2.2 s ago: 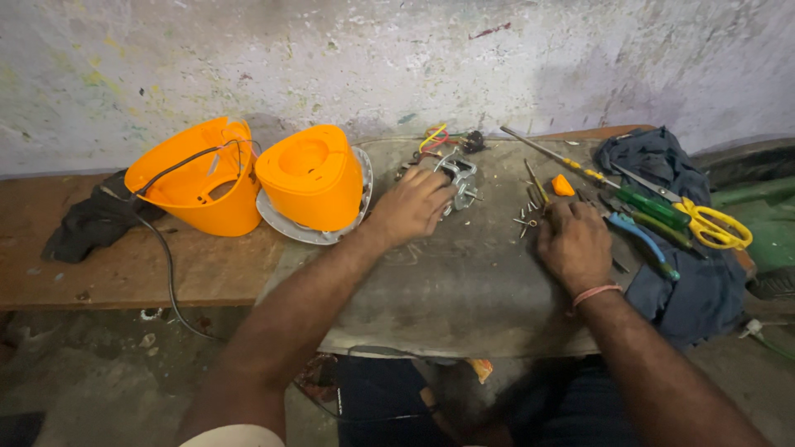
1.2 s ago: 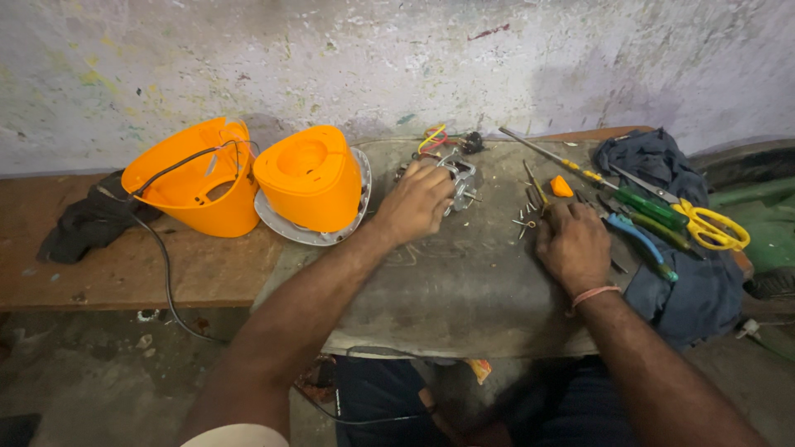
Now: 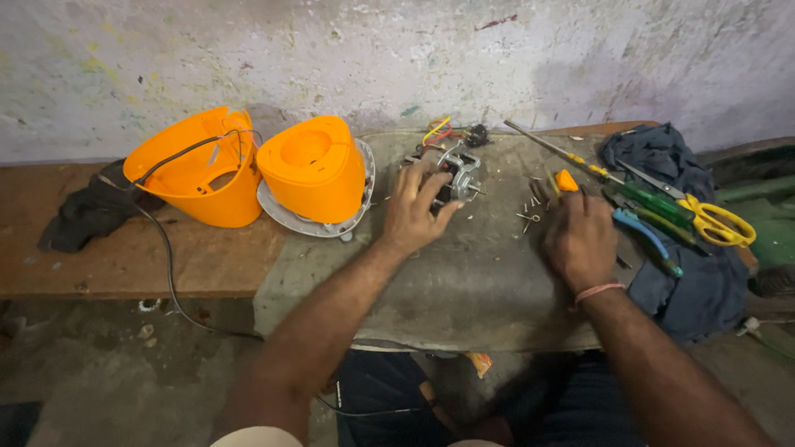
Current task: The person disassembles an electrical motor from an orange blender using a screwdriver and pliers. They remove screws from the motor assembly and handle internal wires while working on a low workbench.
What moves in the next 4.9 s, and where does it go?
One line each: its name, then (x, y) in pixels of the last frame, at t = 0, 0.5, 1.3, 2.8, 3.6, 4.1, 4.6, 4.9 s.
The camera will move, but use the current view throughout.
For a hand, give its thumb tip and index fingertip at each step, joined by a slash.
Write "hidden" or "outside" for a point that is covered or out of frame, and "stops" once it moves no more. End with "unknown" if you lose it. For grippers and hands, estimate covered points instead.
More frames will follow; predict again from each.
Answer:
small yellow-handled screwdriver: (558, 194) (522, 237) (520, 239) (521, 214) (520, 218) stops
left hand: (461, 204)/(448, 175) (463, 204)/(450, 179) (461, 203)/(451, 182) (459, 200)/(450, 180) (450, 197)/(443, 176) (442, 193)/(439, 177) stops
right hand: (560, 212)/(568, 198) (537, 263)/(541, 252) (542, 263)/(541, 252) (545, 234)/(541, 219) (541, 228)/(544, 219) (548, 229)/(550, 212) (549, 235)/(555, 214) (549, 245)/(555, 225)

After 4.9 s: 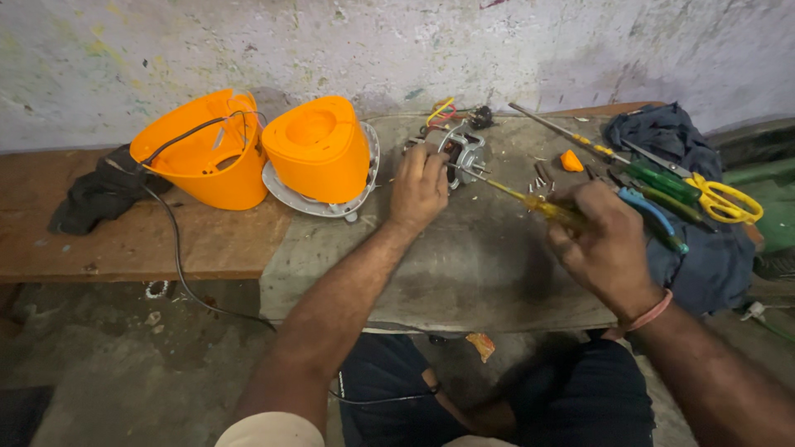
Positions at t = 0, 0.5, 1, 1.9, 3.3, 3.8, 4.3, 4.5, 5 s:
small yellow-handled screwdriver: (528, 200) (529, 203) (529, 201) (528, 200) (587, 182) (562, 184) stops
long metal screw: (456, 166) (456, 166) (456, 166) (456, 166) hidden (476, 169) (498, 184) (507, 189) (526, 201)
left hand: (443, 170)/(445, 156) (442, 170)/(448, 157) (450, 171)/(454, 158) (457, 174)/(456, 161) (456, 175)/(455, 160) (475, 186)/(474, 175) (528, 190)/(536, 172) (529, 193)/(535, 179) (528, 153)/(529, 135)
right hand: (555, 224)/(561, 203) (553, 225)/(565, 206) (552, 226)/(567, 207) (552, 224)/(569, 206) (591, 206)/(604, 204) (566, 210)/(582, 199) stops

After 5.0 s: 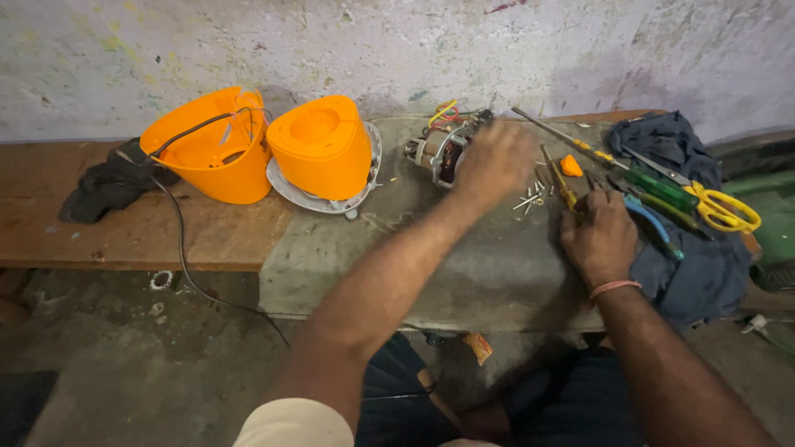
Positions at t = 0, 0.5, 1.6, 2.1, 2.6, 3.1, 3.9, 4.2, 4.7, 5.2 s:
metal electric motor with wires: (445, 155) (448, 155) (455, 147) (463, 168) stops
long green-handled screwdriver: (605, 158) (605, 158) (605, 158) (605, 158) (605, 158) (605, 158) (605, 158) (607, 155) (629, 130) (605, 212)
left hand: (529, 155)/(530, 138) (472, 127)/(470, 120) (429, 131)/(426, 138) (452, 152)/(442, 150) (443, 150)/(445, 144) (493, 172)/(492, 131) (489, 171)/(470, 137) (490, 170)/(470, 131) (493, 173)/(474, 128) (499, 172)/(471, 136)
right hand: (564, 216)/(581, 206) (565, 215)/(582, 207) (566, 216)/(581, 211) (565, 216)/(580, 210) (567, 215)/(585, 209) (571, 212)/(585, 208) (661, 198)/(670, 182) (649, 197)/(664, 175) (675, 194)/(698, 176) (682, 271)/(689, 240)

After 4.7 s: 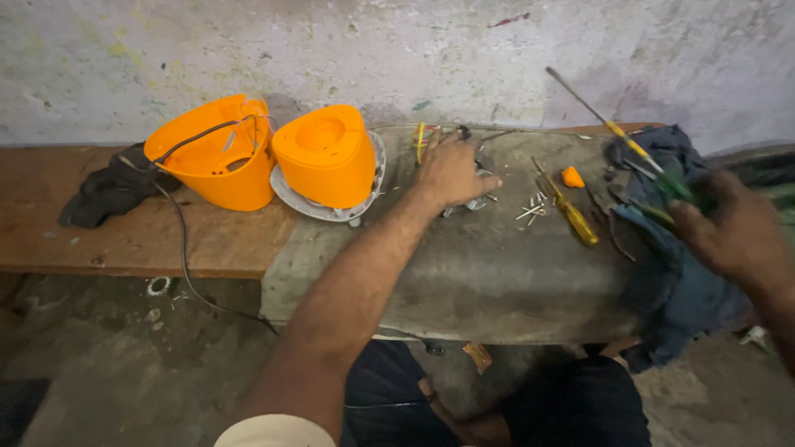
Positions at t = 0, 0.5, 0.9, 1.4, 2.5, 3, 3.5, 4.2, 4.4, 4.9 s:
long green-handled screwdriver: (634, 147) (612, 228) (611, 224) (612, 224) (620, 218) (616, 214) (621, 213) stops
left hand: (496, 185)/(478, 141) (503, 184)/(474, 148) stops
right hand: (677, 209)/(699, 192) (684, 286)/(691, 255) (697, 291)/(700, 253) (691, 286)/(690, 252) (688, 257)/(699, 274) (674, 258)/(710, 286) (672, 263)/(711, 264) (695, 256)/(708, 231) (695, 267)/(708, 231) (696, 263)/(701, 230)

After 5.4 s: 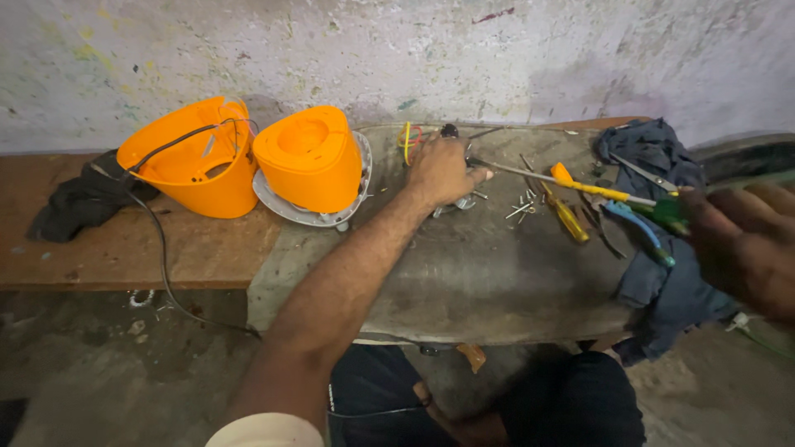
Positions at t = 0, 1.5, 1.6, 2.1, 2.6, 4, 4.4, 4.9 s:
small yellow-handled screwdriver: (554, 201) (554, 201) (554, 201) (554, 201) (554, 201) (559, 192) (529, 185) (528, 190)
long green-handled screwdriver: (612, 194) (613, 206) (614, 205) (619, 201) (628, 174) (572, 180) stops
right hand: (698, 234)/(694, 215) (714, 244)/(711, 249) (712, 248)/(715, 256) (720, 243)/(711, 254) (671, 220)/(683, 216) (558, 208)/(580, 202) (551, 211)/(553, 192) (550, 210)/(556, 193)

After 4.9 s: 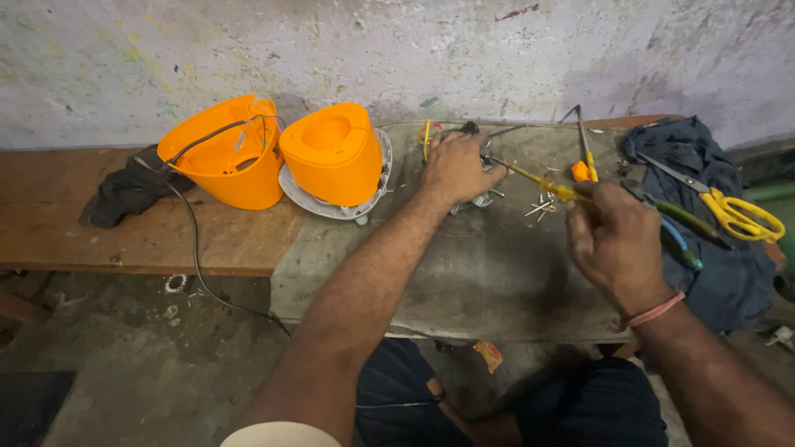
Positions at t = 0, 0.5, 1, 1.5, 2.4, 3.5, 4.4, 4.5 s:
right hand: (572, 205)/(579, 188) (581, 193)/(594, 180) (579, 192)/(595, 177) (588, 185)/(596, 178) (587, 201)/(586, 184) (596, 188)/(608, 170) (592, 193)/(598, 177) (589, 203)/(595, 179)

